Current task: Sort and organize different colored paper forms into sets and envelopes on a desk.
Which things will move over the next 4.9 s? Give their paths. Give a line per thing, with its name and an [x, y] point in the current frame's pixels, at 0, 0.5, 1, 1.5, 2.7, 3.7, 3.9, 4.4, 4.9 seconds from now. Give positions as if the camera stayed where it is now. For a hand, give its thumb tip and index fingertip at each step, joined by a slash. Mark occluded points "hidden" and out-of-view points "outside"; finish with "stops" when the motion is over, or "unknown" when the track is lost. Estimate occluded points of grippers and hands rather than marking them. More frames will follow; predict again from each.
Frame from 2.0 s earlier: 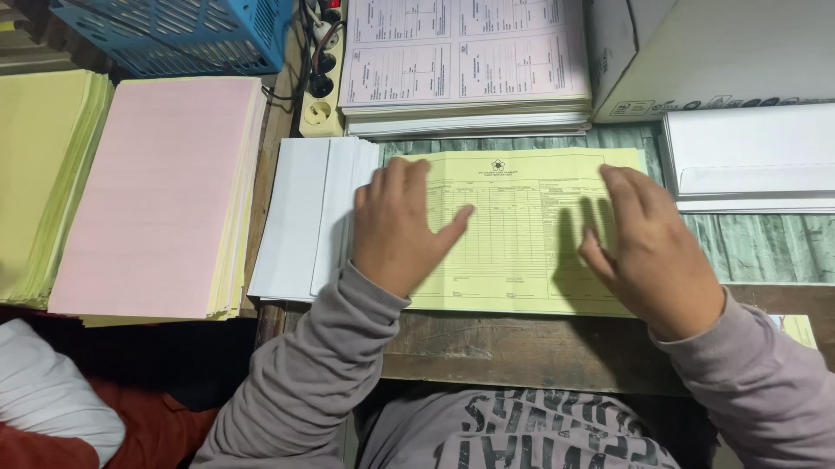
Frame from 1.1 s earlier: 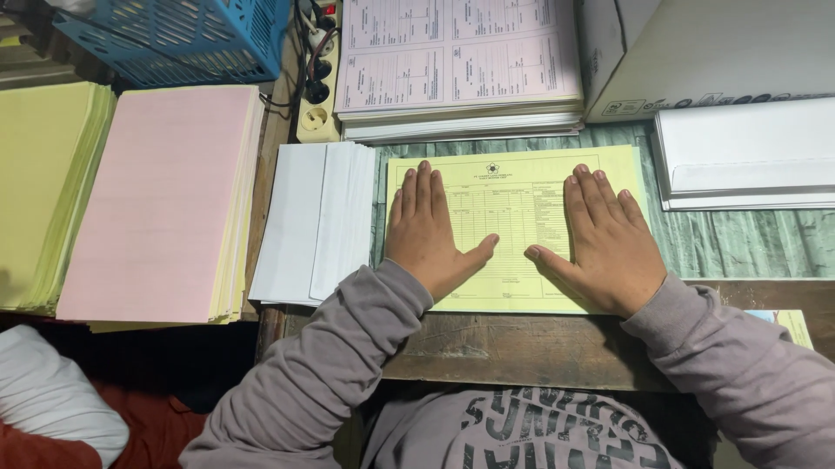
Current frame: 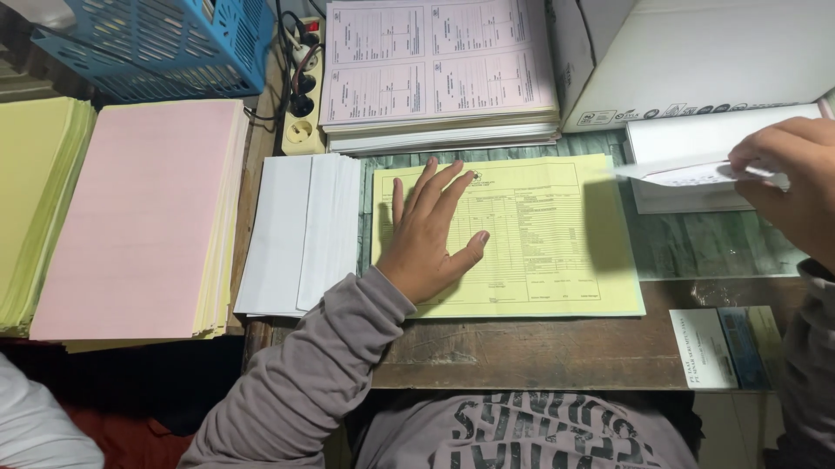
white envelope: [711, 169] [519, 211] [496, 221] [496, 224] [510, 209] [488, 208] [472, 224] [327, 239] [298, 225]
pink printed form: hidden hidden hidden hidden hidden [558, 229] [535, 225] [551, 190] [534, 194]
left hand: [485, 236]/[471, 177] [472, 218]/[489, 199] [441, 189]/[462, 189] [428, 193]/[452, 203] [474, 202]/[471, 189] [465, 210]/[446, 174] [482, 232]/[474, 182] [313, 238]/[303, 225] [230, 252]/[287, 238]
right hand: [724, 170]/[739, 163] [570, 184]/[578, 178] [564, 211]/[526, 205] [547, 220]/[524, 197] [520, 204]/[528, 190] [559, 216]/[569, 210] [554, 216]/[517, 191] [573, 193]/[540, 169] [563, 197]/[533, 172]

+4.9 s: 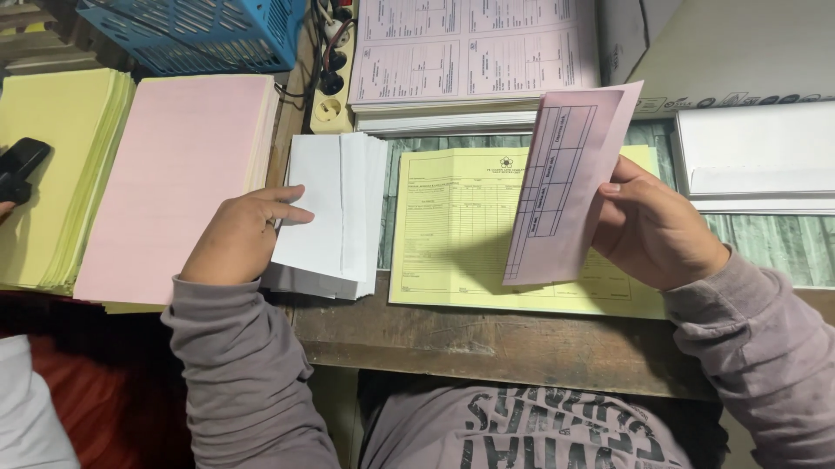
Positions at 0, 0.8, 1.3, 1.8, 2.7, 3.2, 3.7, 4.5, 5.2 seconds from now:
pink printed form: [568, 185] [576, 185] [535, 254] [552, 195] [564, 211] [613, 209] [653, 202] [552, 215] [529, 222]
left hand: [256, 229]/[312, 218] [565, 249]/[531, 139] [559, 292]/[547, 211] [428, 171]/[432, 179] [479, 208]/[468, 159] [508, 246]/[497, 182] [534, 323]/[559, 212] [395, 243]/[421, 236] [480, 213]/[471, 145]
right hand: [600, 190]/[568, 162] [593, 209]/[595, 157] [569, 306]/[576, 262] [678, 186]/[685, 138] [671, 204]/[635, 211] [650, 190]/[666, 173] [728, 227]/[763, 152] [667, 234]/[646, 213] [631, 223]/[612, 181]

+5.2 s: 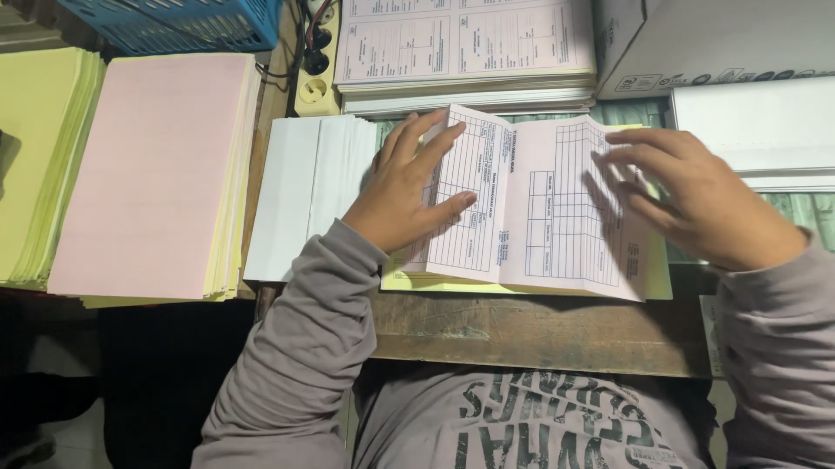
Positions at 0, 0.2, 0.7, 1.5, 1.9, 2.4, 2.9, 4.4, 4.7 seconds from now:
left hand: [472, 197]/[461, 126] [480, 209]/[472, 155] [475, 216]/[470, 144] [458, 221]/[499, 167] [481, 229]/[513, 210] [519, 248]/[513, 205] [505, 212]/[442, 154] [505, 212]/[442, 154] [527, 268]/[520, 181]
right hand: [624, 204]/[605, 162] [570, 209]/[562, 159] [567, 228]/[543, 190] [566, 234]/[535, 179] [569, 232]/[536, 178] [527, 233]/[532, 176] [532, 226]/[577, 156] [544, 211]/[581, 152] [526, 248]/[519, 182]

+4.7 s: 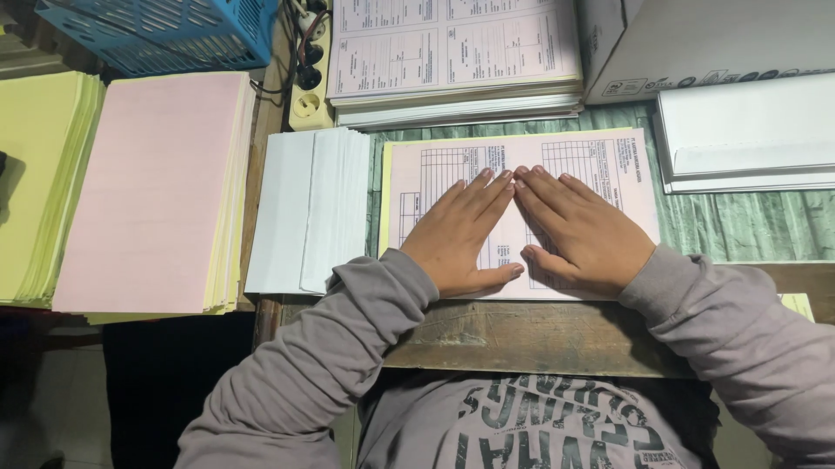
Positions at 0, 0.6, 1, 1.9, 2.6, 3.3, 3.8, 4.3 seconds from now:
white envelope with patterned flap strip: [754, 126] [754, 126] [754, 126] [760, 139] [561, 213] [528, 201] [530, 197] [529, 194]
left hand: [522, 272]/[514, 187] [521, 241]/[482, 159] [515, 231]/[458, 165] [495, 199]/[464, 136] [504, 226]/[491, 143] [500, 235]/[484, 139] [502, 240]/[480, 136] [510, 246]/[485, 140]
right hand: [521, 253]/[513, 187] [519, 230]/[526, 162] [520, 236]/[548, 164] [754, 185]/[754, 157] [563, 244]/[575, 246] [532, 302]/[535, 233] [534, 292]/[543, 234] [529, 296]/[526, 221]

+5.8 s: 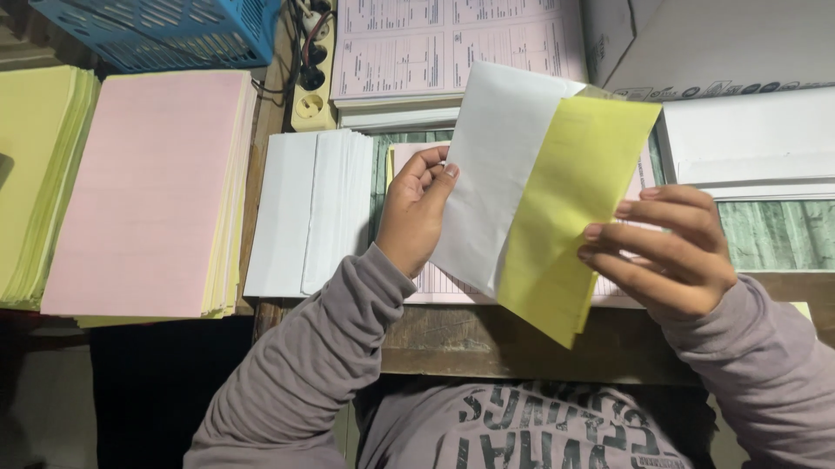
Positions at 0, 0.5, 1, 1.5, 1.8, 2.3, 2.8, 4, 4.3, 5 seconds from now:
white envelope with patterned flap strip: [502, 176] [499, 201] [533, 192] [515, 191] [310, 191] [309, 219] stops
yellow printed form: [574, 211] [753, 218] [710, 230] [678, 247] [716, 197] [652, 171] [560, 198] [538, 184] [525, 153] [605, 229]
left hand: [452, 167]/[460, 158] [436, 156]/[443, 136] [492, 204]/[474, 163] [522, 261]/[476, 155] [350, 232]/[277, 169] [470, 277]/[422, 169] [517, 202]/[532, 185] [446, 212]/[451, 205] [448, 220]/[444, 212] [527, 257]/[491, 142]
right hand: [582, 247]/[587, 251] [775, 176]/[703, 169] [649, 223]/[582, 204] [585, 241]/[559, 171] [705, 153]/[631, 134] [630, 170]/[638, 145] [619, 186]/[614, 185] [702, 151]/[772, 135] [553, 315]/[533, 283] [636, 252]/[597, 201]

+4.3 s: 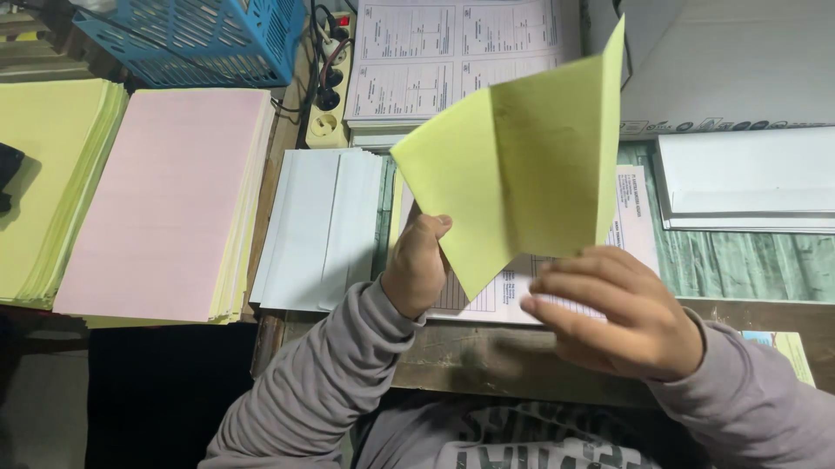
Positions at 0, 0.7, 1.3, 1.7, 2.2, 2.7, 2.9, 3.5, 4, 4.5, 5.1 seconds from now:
yellow printed form: [522, 176] [595, 249] [557, 221] [562, 223] [541, 197] [527, 183] [532, 236] [524, 242] stops
left hand: [448, 236]/[444, 228] [519, 271]/[490, 164] [503, 220]/[491, 187] [497, 212]/[477, 185] [456, 186]/[438, 145] [416, 184]/[401, 142] [430, 219]/[381, 128] [426, 223]/[395, 137] [413, 228]/[436, 159] [515, 285]/[520, 206] [512, 325]/[517, 219]
right hand: [544, 329]/[526, 297] [623, 271]/[588, 223] [613, 229]/[625, 142] [591, 283]/[622, 149] [620, 240]/[597, 179] [662, 193]/[659, 144] [639, 244]/[670, 142] [638, 251]/[606, 205] [601, 265]/[608, 219] [579, 237]/[555, 193] [550, 194]/[548, 154]

